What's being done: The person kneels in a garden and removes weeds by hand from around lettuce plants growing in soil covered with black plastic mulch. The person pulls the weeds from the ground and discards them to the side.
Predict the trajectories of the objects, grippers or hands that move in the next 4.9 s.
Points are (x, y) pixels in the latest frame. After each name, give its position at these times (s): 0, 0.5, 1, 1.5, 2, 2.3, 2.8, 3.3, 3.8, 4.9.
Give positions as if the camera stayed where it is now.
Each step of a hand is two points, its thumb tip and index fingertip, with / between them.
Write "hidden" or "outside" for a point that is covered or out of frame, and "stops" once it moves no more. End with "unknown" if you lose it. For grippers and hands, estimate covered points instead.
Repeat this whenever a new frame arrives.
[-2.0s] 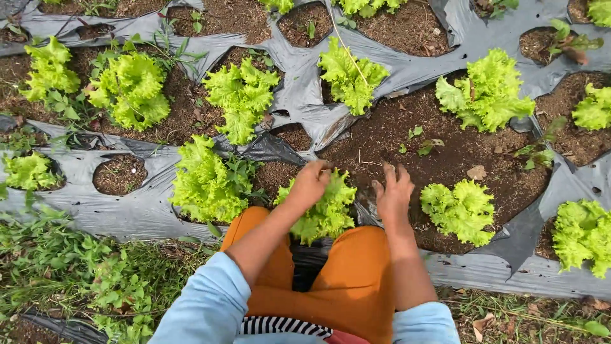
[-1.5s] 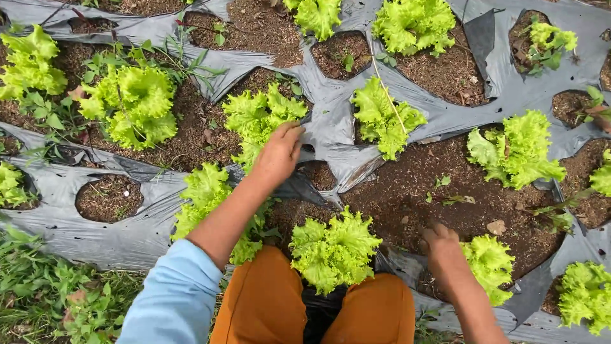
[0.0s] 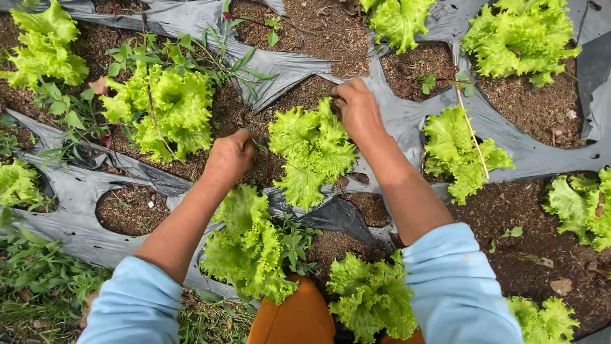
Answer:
leafy weed clump with oval leaves: (296, 243) (296, 243) (296, 243) (296, 243) (296, 243) (296, 243) (296, 243) (296, 243) (282, 246) (389, 288)
dry brown leaf: hidden (431, 117) (410, 132) stops
left hand: (252, 148)/(255, 144) (275, 157)/(276, 148) (295, 188)/(292, 180) (303, 159)/(298, 164) (257, 152)/(257, 142) (272, 184)/(270, 174) (217, 192)/(216, 180) (215, 296)/(218, 291) (269, 294)/(266, 286) (356, 189)/(352, 192)
right hand: (339, 110)/(331, 102) (398, 139)/(413, 125) (363, 140)/(366, 130) (358, 200)/(361, 194) (326, 286)/(327, 273) (327, 273)/(327, 262) (297, 235)/(285, 229) (326, 264)/(319, 248) (299, 263)/(289, 248) (392, 314)/(390, 281)

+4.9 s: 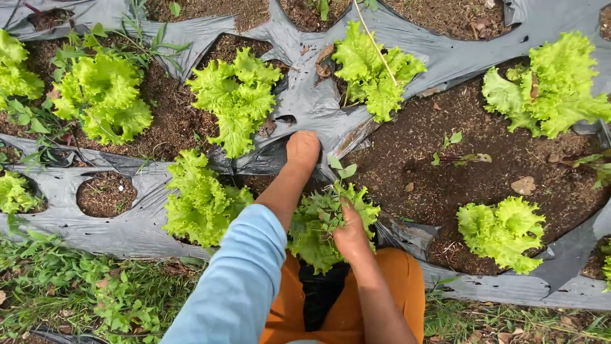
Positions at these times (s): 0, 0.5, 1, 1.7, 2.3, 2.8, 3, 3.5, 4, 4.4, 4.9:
leafy weed clump with oval leaves: (330, 205) (344, 202) (358, 194) (295, 242) hidden hidden hidden hidden hidden hidden hidden
small grassy weed sprig: hidden hidden (289, 139) (142, 287) hidden hidden hidden hidden hidden hidden hidden
thin grass tuft: (153, 157) (153, 157) (153, 157) (153, 157) (153, 157) (153, 157) (153, 157) (153, 157) (137, 160) (121, 164) (99, 168)
left hand: (310, 135)/(309, 140) (307, 135)/(306, 142) (289, 156)/(280, 153) (153, 294)/(158, 303) (153, 254)/(142, 244) (189, 234)/(190, 232) (145, 249)/(143, 248) (107, 252)/(94, 248) (115, 189)/(103, 184) (107, 190)/(105, 187) (105, 194)/(101, 190)
right hand: (342, 230)/(335, 201) (344, 220)/(339, 204) (356, 211)/(356, 199) (298, 268)/(286, 253) (268, 216)/(262, 207) (248, 247)/(258, 239) (215, 270)/(218, 263) (142, 194)/(142, 174) (150, 159)/(147, 158) (153, 155)/(147, 151) (101, 176)/(105, 172)

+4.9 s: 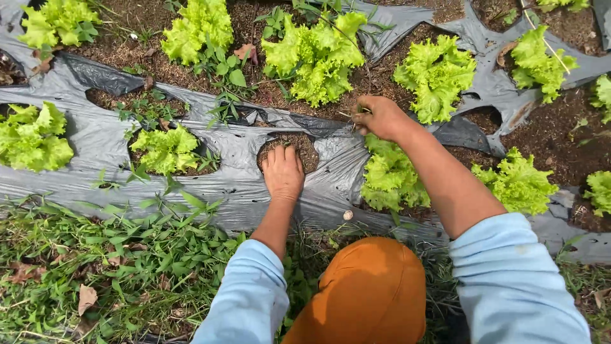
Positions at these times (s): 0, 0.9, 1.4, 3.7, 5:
weed with long narrow leaves: (358, 20) (358, 20) (358, 20) (358, 20) (346, 22)
left hand: (296, 157)/(293, 153) (302, 158)/(298, 153) (291, 162)/(290, 147) (53, 286)/outside (298, 36)/(302, 31)
right hand: (355, 123)/(355, 121) (383, 113)/(380, 104) (374, 108)/(363, 106) (442, 147)/(443, 128) (356, 36)/(357, 32)

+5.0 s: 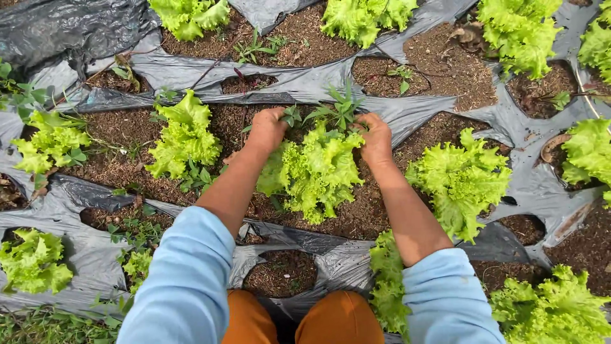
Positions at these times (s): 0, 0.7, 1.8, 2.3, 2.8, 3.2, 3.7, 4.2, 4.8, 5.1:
weed with long narrow leaves: (341, 109) (407, 64) (437, 145) (344, 127) (345, 123) (344, 124) (344, 123) (339, 118) (356, 121) (361, 189)
bunch of broad-leaved weeds: (294, 117) (294, 117) (320, 121) (236, 69) (224, 144) (220, 152) (178, 137) (257, 131) (165, 229) (174, 302)
left hand: (287, 124)/(292, 118) (272, 122)/(266, 117) (304, 136)/(315, 133) (251, 79)/(248, 76) (264, 140)/(268, 137) (262, 137)/(265, 128) (236, 134)/(242, 130) (281, 131)/(319, 113) (219, 186)/(221, 163) (244, 218)/(248, 193)
right hand: (354, 123)/(354, 120) (403, 86)/(411, 72) (422, 156)/(413, 160) (354, 151)/(351, 143) (360, 154)/(358, 136) (356, 140)/(355, 136) (352, 142)/(354, 138) (356, 137)/(351, 137) (366, 136)/(361, 136) (359, 196)/(363, 186)

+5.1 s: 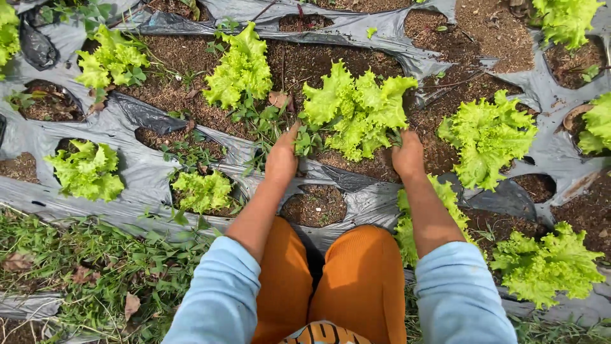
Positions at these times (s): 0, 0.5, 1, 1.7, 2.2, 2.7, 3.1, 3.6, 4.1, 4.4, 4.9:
weed with long narrow leaves: (396, 137) (411, 152) (398, 157) (400, 147) (398, 146) (400, 148) (408, 149) (410, 151) (409, 152) (403, 153) (410, 154)
bunch of broad-leaved weeds: (305, 141) (298, 163) (309, 133) (291, 127) (275, 130) (290, 113) (298, 99) (294, 110) (261, 115) (259, 133) (295, 105)
left hand: (291, 149)/(297, 125) (280, 167)/(287, 165) (300, 145)/(298, 127) (276, 127)/(277, 122) (260, 131)/(260, 126) (276, 124)/(276, 114) (291, 93)/(282, 101) (281, 121)/(283, 105) (263, 134)/(251, 132) (250, 141)/(245, 137) (286, 116)/(286, 98)
right hand: (394, 143)/(398, 135) (396, 164)/(396, 163) (380, 165)/(376, 162) (384, 153)/(384, 148) (382, 155)/(383, 151) (386, 155)/(386, 151) (394, 153)/(396, 154) (398, 154)/(399, 156) (395, 157)/(394, 157) (390, 157)/(388, 155) (398, 156)/(397, 163)

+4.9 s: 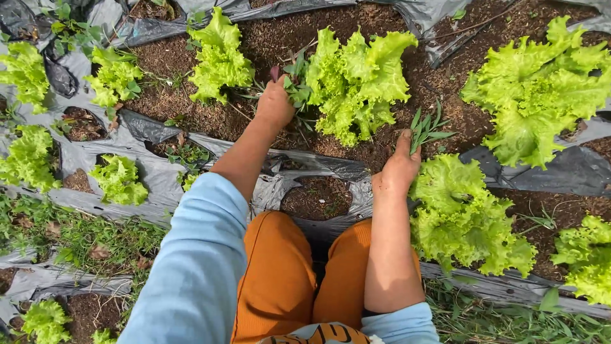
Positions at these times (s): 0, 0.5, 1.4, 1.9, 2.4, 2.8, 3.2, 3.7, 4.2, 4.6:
weed with long narrow leaves: (427, 129) (327, 153) (248, 201) (139, 280) hidden hidden hidden hidden hidden hidden
bunch of broad-leaved weeds: (296, 86) (96, 149) (190, 261) (147, 317) (200, 264) hidden hidden hidden hidden hidden
left hand: (285, 101)/(283, 81) (147, 154)/(139, 136) (199, 267)/(198, 257) (143, 320)/(118, 323) (227, 276)/(214, 266) (199, 286)/(201, 274) (188, 278)/(185, 267) (201, 276)/(202, 264) (205, 278)/(209, 265) (188, 289)/(191, 277)
right hand: (408, 135)/(414, 141) (326, 169)/(324, 159) (263, 206)/(253, 199) (163, 292)/(152, 287) (221, 267)/(209, 255) (237, 215)/(234, 209) (229, 273)/(229, 268) (281, 140)/(281, 134) (269, 136)/(268, 134) (211, 258)/(208, 247)

